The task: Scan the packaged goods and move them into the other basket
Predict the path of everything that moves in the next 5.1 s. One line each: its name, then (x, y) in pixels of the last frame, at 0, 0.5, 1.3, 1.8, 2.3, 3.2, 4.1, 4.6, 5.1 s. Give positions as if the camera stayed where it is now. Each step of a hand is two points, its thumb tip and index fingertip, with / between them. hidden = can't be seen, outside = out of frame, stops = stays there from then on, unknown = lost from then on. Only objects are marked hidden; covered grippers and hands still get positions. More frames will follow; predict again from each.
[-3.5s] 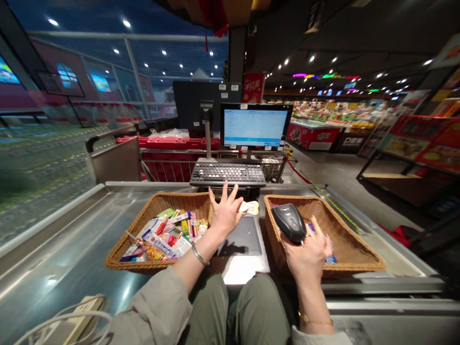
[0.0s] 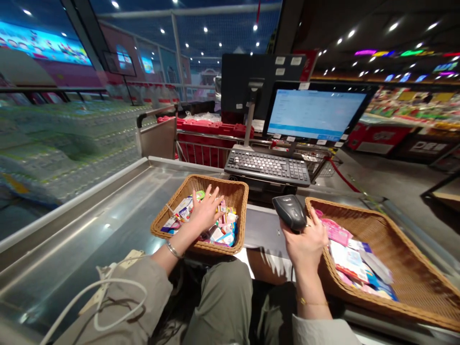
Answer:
flat white box with red edge: (216, 233) (216, 233) (216, 225) (218, 212) (215, 215) (219, 221) (226, 200) (239, 191) (254, 188)
left hand: (223, 211)/(225, 198) (211, 227)/(216, 220) (216, 220)/(212, 215) (218, 208)/(212, 208) (213, 207)/(204, 210) (206, 228)/(219, 206) (220, 210)/(223, 190) (235, 201)/(232, 179) (251, 199)/(245, 176)
right hand: (284, 219)/(291, 217) (276, 222)/(281, 221) (278, 223)/(283, 223) (279, 223)/(284, 224) (279, 224)/(284, 224) (280, 223)/(284, 223) (281, 225)/(284, 223) (283, 225)/(291, 216) (285, 227)/(294, 216)

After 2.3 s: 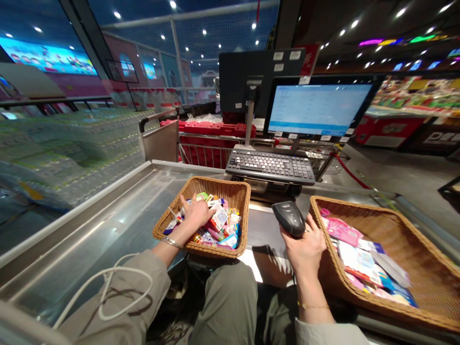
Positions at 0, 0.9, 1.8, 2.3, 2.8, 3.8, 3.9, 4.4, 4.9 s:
black handheld barcode scanner: (288, 218) (288, 217) (288, 219) (289, 218) (290, 220) (289, 220) (289, 221) (292, 219) (318, 218)
flat white box with red edge: (218, 217) (222, 222) (228, 201) (240, 191) (255, 188) (263, 188) (264, 187) (268, 186) (284, 186)
left hand: (215, 209)/(207, 212) (210, 230)/(222, 208) (222, 212)/(225, 191) (237, 202)/(234, 180) (253, 200)/(246, 176) (260, 200)/(254, 175) (261, 199)/(255, 175) (266, 198)/(259, 173) (280, 199)/(273, 171)
right hand: (283, 225)/(289, 225) (284, 224)/(288, 224) (285, 226)/(288, 224) (286, 226)/(295, 217) (289, 228)/(299, 217) (287, 229)/(294, 220) (287, 229)/(294, 218) (289, 228)/(300, 216) (314, 227)/(329, 214)

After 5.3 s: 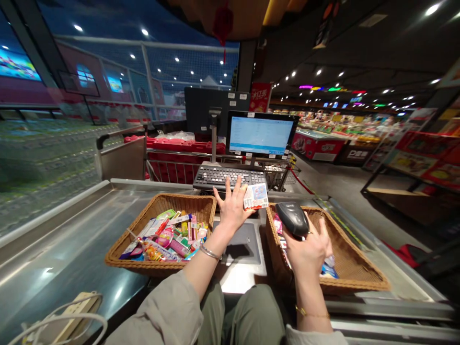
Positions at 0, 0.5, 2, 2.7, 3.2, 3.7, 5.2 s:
black handheld barcode scanner: (292, 219) (328, 225) (313, 219) (277, 212) (257, 209) (246, 208) (243, 210)
flat white box with red edge: (256, 196) (277, 204) (292, 235) stops
left hand: (255, 210)/(247, 185) (276, 217)/(270, 191) (266, 215)/(259, 199) (237, 212)/(232, 197) (217, 214)/(213, 201) (192, 215)/(190, 201) (181, 225)/(181, 224)
right hand: (283, 223)/(296, 216) (316, 229)/(330, 226) (304, 223)/(313, 224) (269, 216)/(280, 213) (251, 214)/(259, 212) (240, 214)/(250, 209) (237, 214)/(246, 209)

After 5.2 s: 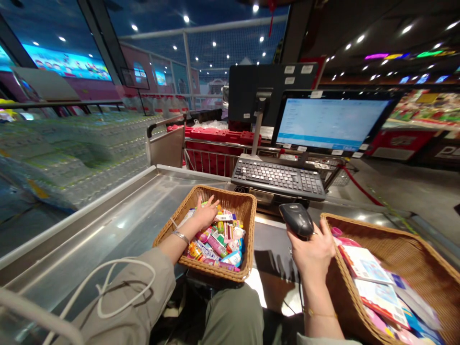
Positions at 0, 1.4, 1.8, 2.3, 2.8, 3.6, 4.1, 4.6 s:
black handheld barcode scanner: (297, 219) (291, 224) (287, 225) (284, 225) (283, 225) (298, 227) (336, 238) (385, 256)
slim white pack with blue end: (224, 218) (248, 203) (254, 199) (259, 199) (261, 198) (268, 197) (286, 202) (309, 211)
left hand: (218, 219)/(217, 218) (237, 209)/(235, 206) (244, 204)/(243, 202) (250, 204)/(247, 203) (250, 203)/(249, 202) (256, 203)/(253, 203) (271, 207)/(268, 206) (289, 213)/(288, 213)
right hand: (289, 224)/(300, 218) (289, 232)/(297, 220) (286, 234)/(290, 225) (285, 236)/(286, 229) (284, 236)/(286, 229) (297, 237)/(303, 224) (331, 245)/(344, 234) (374, 261)/(386, 258)

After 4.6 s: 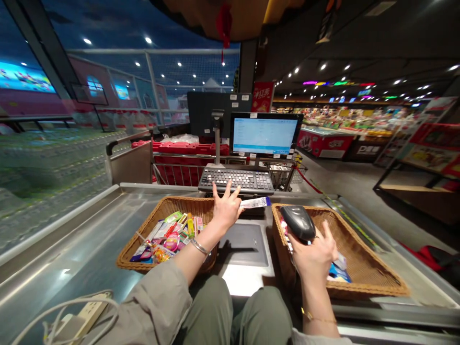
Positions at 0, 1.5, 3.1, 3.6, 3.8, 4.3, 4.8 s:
black handheld barcode scanner: (298, 223) (356, 239) (303, 221) (281, 217) (273, 215) (256, 216) (253, 217)
slim white pack with blue end: (255, 203) (295, 235) stops
left hand: (243, 208)/(242, 207) (287, 224)/(290, 226) (223, 223)/(225, 207) (198, 219)/(203, 208) (193, 220)/(200, 209) (197, 215)/(205, 215) (202, 221)/(205, 226)
right hand: (290, 227)/(300, 225) (341, 243)/(357, 245) (292, 227)/(305, 227) (273, 223)/(283, 223) (265, 220)/(274, 220) (250, 221)/(259, 216) (248, 221)/(255, 220)

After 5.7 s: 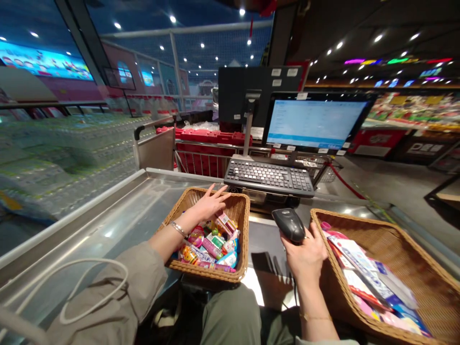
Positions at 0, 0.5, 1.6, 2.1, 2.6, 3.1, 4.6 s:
black handheld barcode scanner: (288, 224) (282, 225) (268, 227) (265, 228) (264, 230) (264, 231) (327, 237)
dark pink candy stick pack: (226, 223) (226, 212) (240, 205) (242, 206) (242, 206) (243, 206) (283, 212)
left hand: (218, 215)/(220, 211) (218, 207)/(219, 204) (229, 208)/(230, 198) (231, 209)/(232, 199) (231, 209)/(232, 199) (231, 208)/(232, 198) (260, 211)/(262, 198)
right hand: (284, 230)/(292, 225) (278, 235)/(285, 227) (269, 237)/(271, 229) (267, 237)/(268, 229) (267, 237)/(267, 231) (267, 238)/(268, 231) (319, 246)/(332, 234)

